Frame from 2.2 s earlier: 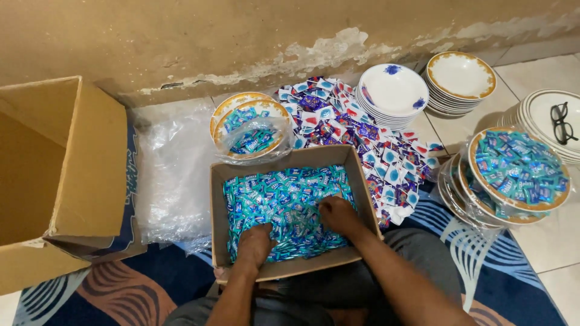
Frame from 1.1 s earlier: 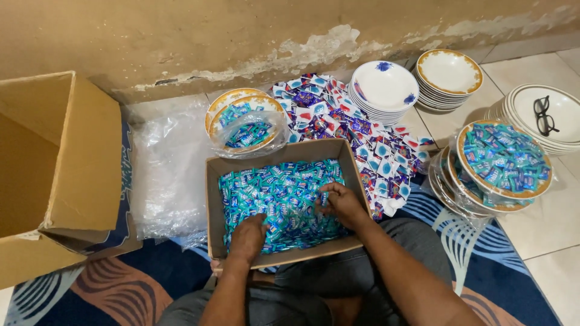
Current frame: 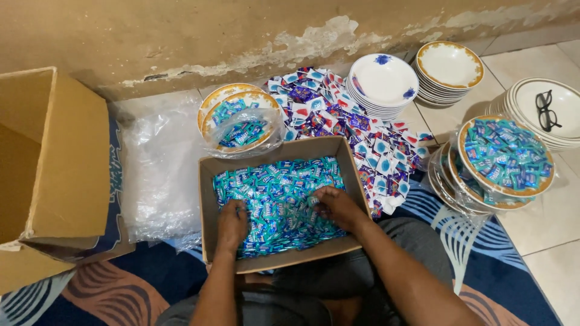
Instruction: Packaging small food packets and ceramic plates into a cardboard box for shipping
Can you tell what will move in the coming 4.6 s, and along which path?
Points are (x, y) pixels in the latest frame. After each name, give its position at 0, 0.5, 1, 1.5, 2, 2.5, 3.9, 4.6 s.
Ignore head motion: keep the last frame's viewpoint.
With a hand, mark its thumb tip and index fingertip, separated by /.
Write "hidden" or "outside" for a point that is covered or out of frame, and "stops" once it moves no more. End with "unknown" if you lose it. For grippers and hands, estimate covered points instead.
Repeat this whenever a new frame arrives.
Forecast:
handful of teal candy packets: (241, 213) (242, 213) (243, 214) (238, 208) (234, 149) hidden hidden hidden
handful of teal candy packets: (315, 201) (332, 195) (327, 193) (322, 192) (265, 153) hidden hidden hidden
left hand: (241, 209)/(244, 209) (255, 230)/(258, 224) (234, 208)/(236, 207) (217, 197)/(230, 196) (206, 133)/(223, 140) (232, 163)/(243, 162) (263, 239)/(270, 233) (234, 207)/(234, 198)
right hand: (319, 195)/(313, 196) (342, 170)/(317, 182) (324, 207)/(325, 209) (341, 167)/(327, 185) (280, 123)/(265, 140) (307, 140)/(289, 148) (325, 187)/(318, 183) (315, 201)/(313, 209)

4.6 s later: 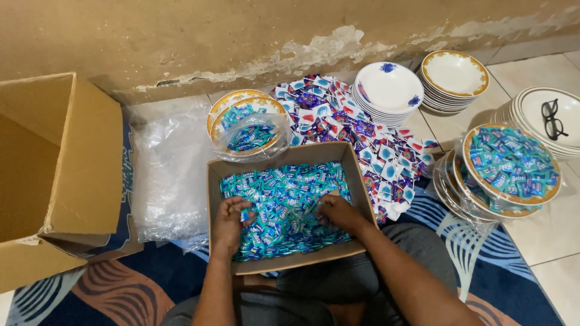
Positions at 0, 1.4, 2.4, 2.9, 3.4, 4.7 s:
left hand: (238, 209)/(239, 200) (233, 201)/(245, 204) (262, 224)/(266, 204) (251, 209)/(252, 210) (253, 238)/(257, 238) (260, 235)/(269, 232)
right hand: (318, 205)/(316, 213) (321, 200)/(316, 202) (318, 187)/(314, 189) (318, 230)/(311, 216) (314, 201)/(322, 213) (325, 193)/(324, 200)

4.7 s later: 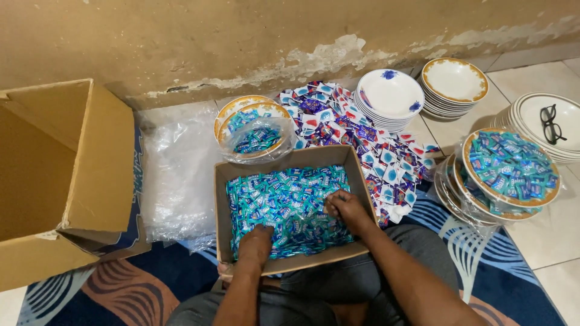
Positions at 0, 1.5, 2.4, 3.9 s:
left hand: (264, 237)/(273, 234) (223, 122)/(233, 128) (262, 238)/(268, 232) (258, 215)/(258, 219)
right hand: (328, 195)/(327, 202) (293, 112)/(272, 125) (323, 210)/(321, 201) (326, 241)/(318, 226)

